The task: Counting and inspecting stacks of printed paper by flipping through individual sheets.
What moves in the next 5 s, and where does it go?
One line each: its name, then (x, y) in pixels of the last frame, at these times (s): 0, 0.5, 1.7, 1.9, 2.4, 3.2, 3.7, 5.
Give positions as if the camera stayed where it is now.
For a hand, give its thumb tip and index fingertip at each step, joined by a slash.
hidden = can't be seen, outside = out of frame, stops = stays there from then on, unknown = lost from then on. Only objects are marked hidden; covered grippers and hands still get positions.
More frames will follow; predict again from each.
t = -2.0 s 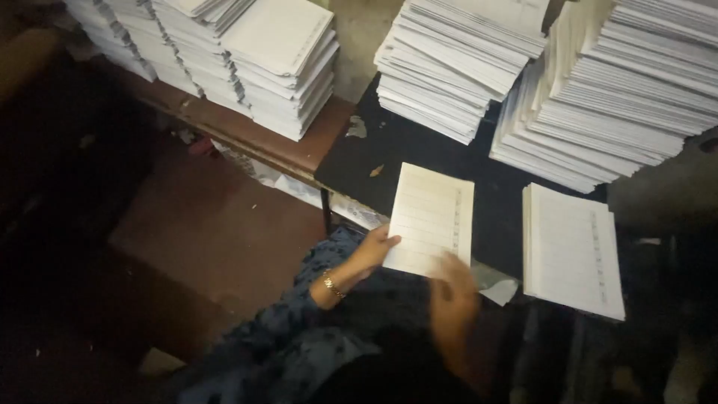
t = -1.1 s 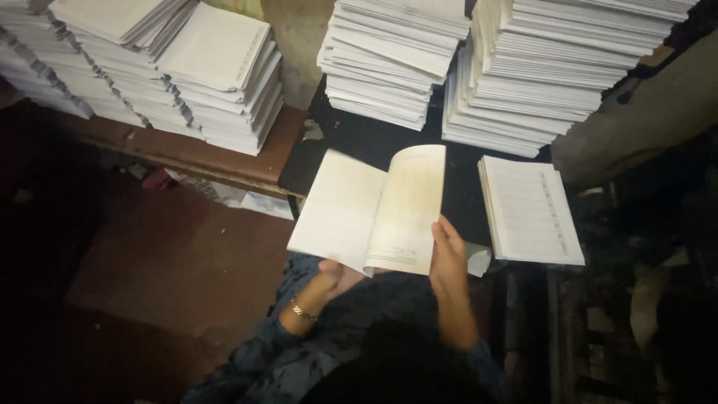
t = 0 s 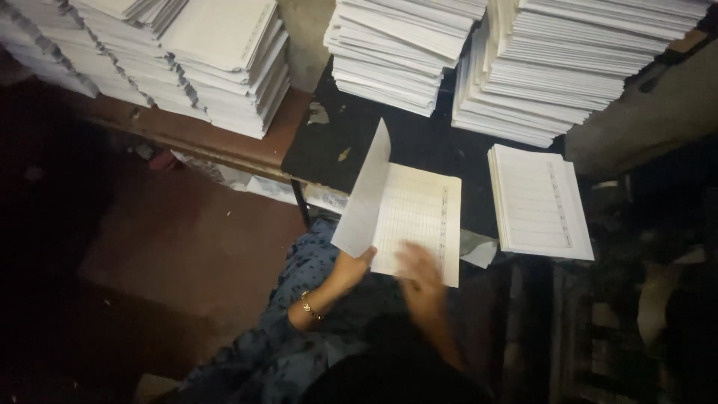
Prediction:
bundle of folded printed sheets: (404, 219) (399, 215) (376, 199) (377, 207) (392, 207) (367, 194) (377, 200) (378, 204)
folded printed sheet: (538, 202) (538, 202) (477, 223) (419, 218) hidden hidden hidden hidden
left hand: (377, 243)/(363, 226) (380, 241)/(364, 224) (374, 234)/(360, 217) (373, 236)/(361, 220) (372, 241)/(360, 222) (347, 215)/(353, 210) (368, 219)/(350, 219) (366, 239)/(345, 229)
right hand: (393, 271)/(392, 257) (462, 248)/(454, 240) (425, 246)/(424, 235) (378, 255)/(377, 242) (443, 251)/(447, 243) (437, 230)/(441, 223) (502, 250)/(515, 236) (450, 240)/(439, 240)

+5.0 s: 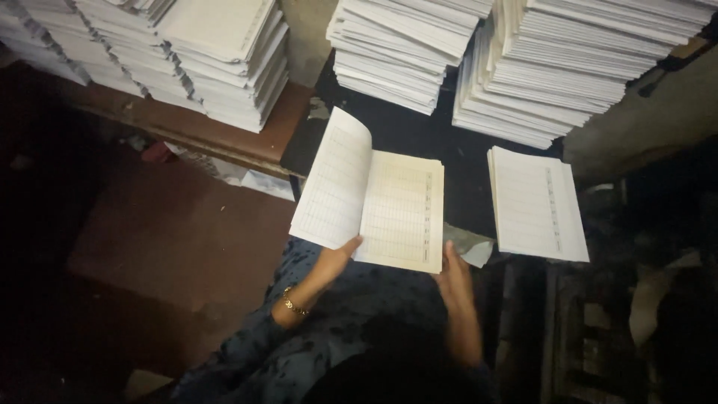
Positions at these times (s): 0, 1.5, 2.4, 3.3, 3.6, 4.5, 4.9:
bundle of folded printed sheets: (376, 202) (407, 209) (428, 154) (427, 160) (433, 151) (415, 196) (413, 191)
left hand: (364, 237)/(342, 227) (374, 217)/(375, 221) (394, 149)/(389, 123) (396, 149)/(385, 120) (396, 147)/(388, 123) (399, 228)/(394, 189) (407, 248)/(415, 215)
right hand: (447, 240)/(436, 240) (427, 245)/(438, 227) (440, 187)/(445, 175) (453, 188)/(452, 178) (451, 186)/(452, 175) (441, 233)/(453, 216) (440, 231)/(454, 212)

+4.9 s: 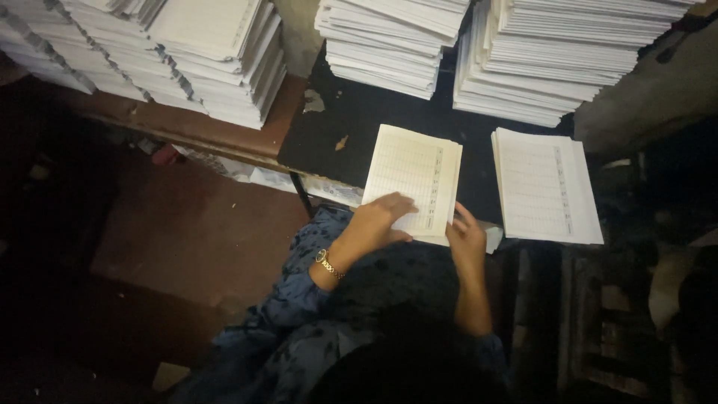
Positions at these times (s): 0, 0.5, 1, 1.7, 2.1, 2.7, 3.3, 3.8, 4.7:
bundle of folded printed sheets: (412, 183) (410, 181) (410, 183) (426, 185) (470, 183) (419, 185) (417, 186) (426, 187) (418, 183)
left hand: (408, 242)/(415, 208) (413, 231)/(417, 223) (404, 240)/(409, 222) (344, 192)/(352, 186) (402, 240)/(393, 192) (400, 234)/(408, 214) (396, 209)/(396, 205) (357, 195)/(364, 199) (406, 241)/(410, 212)
right hand: (442, 223)/(456, 202) (454, 208)/(435, 204) (439, 210)/(438, 195) (452, 223)/(470, 192) (496, 226)/(517, 193) (435, 215)/(456, 193) (435, 215)/(455, 195) (446, 220)/(467, 192) (437, 210)/(458, 189)

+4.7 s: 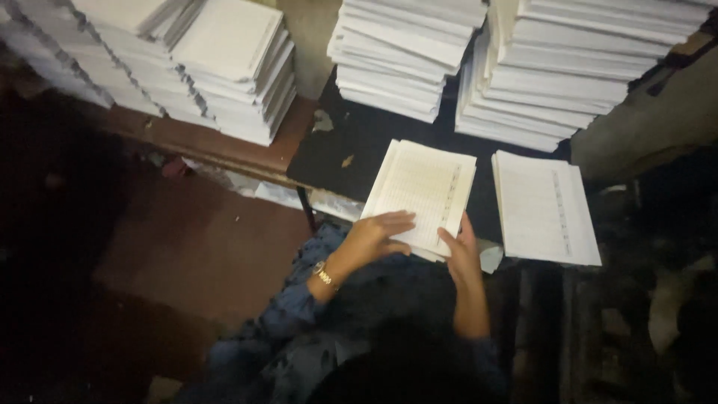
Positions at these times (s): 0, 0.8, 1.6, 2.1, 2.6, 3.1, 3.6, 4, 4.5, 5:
bundle of folded printed sheets: (423, 199) (430, 200) (421, 200) (423, 199) (423, 200) (493, 197) (424, 199) (424, 199) (423, 200) (429, 200)
left hand: (411, 254)/(414, 226) (374, 216)/(384, 201) (403, 252)/(408, 219) (397, 249)/(405, 219) (394, 229)/(395, 210) (382, 226)/(403, 201) (409, 247)/(410, 215) (404, 248)/(406, 219) (396, 219)/(395, 218) (365, 213)/(372, 206)
right hand: (440, 225)/(461, 206) (448, 229)/(469, 204) (438, 227)/(461, 205) (454, 217)/(460, 206) (438, 225)/(461, 206) (510, 241)/(550, 203) (442, 227)/(466, 203) (445, 224)/(464, 204) (444, 226)/(466, 205) (454, 229)/(477, 206)

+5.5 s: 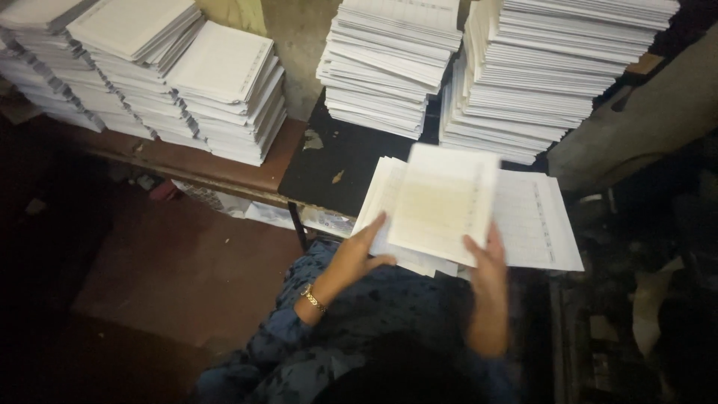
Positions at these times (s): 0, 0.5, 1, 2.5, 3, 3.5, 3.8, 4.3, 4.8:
bundle of folded printed sheets: (442, 205) (408, 211) (412, 212) (412, 214) (476, 202) (406, 209) (407, 209) (407, 210) (427, 213)
left hand: (394, 265)/(385, 214) (389, 259)/(392, 233) (364, 232)/(375, 217) (374, 239)/(385, 216) (397, 280)/(393, 226) (395, 260)/(396, 235) (395, 251)/(397, 241) (397, 242)/(406, 231) (351, 228)/(356, 222)
right hand: (464, 238)/(487, 214) (436, 230)/(447, 220) (430, 240)/(451, 215) (433, 239)/(455, 217) (490, 226)/(526, 193) (429, 233)/(448, 216) (457, 223)/(446, 214) (446, 226)/(448, 221) (451, 240)/(473, 209)

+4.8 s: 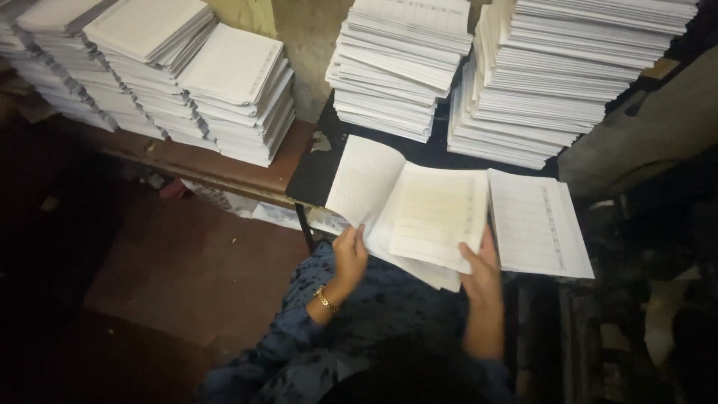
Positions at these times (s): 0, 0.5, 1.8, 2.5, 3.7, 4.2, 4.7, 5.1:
bundle of folded printed sheets: (435, 218) (450, 211) (417, 214) (434, 217) (455, 207) (422, 214) (421, 215) (446, 216)
left hand: (358, 231)/(363, 225) (410, 269)/(391, 213) (407, 248)/(408, 242) (352, 222)/(359, 223) (401, 268)/(400, 244) (408, 267)/(411, 245) (398, 234)/(400, 227) (359, 227)/(367, 217)
right hand: (459, 246)/(482, 215) (471, 239)/(495, 213) (463, 236)/(455, 227) (462, 243)/(486, 219) (475, 235)/(502, 206) (440, 239)/(461, 220) (451, 235)/(461, 225) (463, 240)/(493, 215)

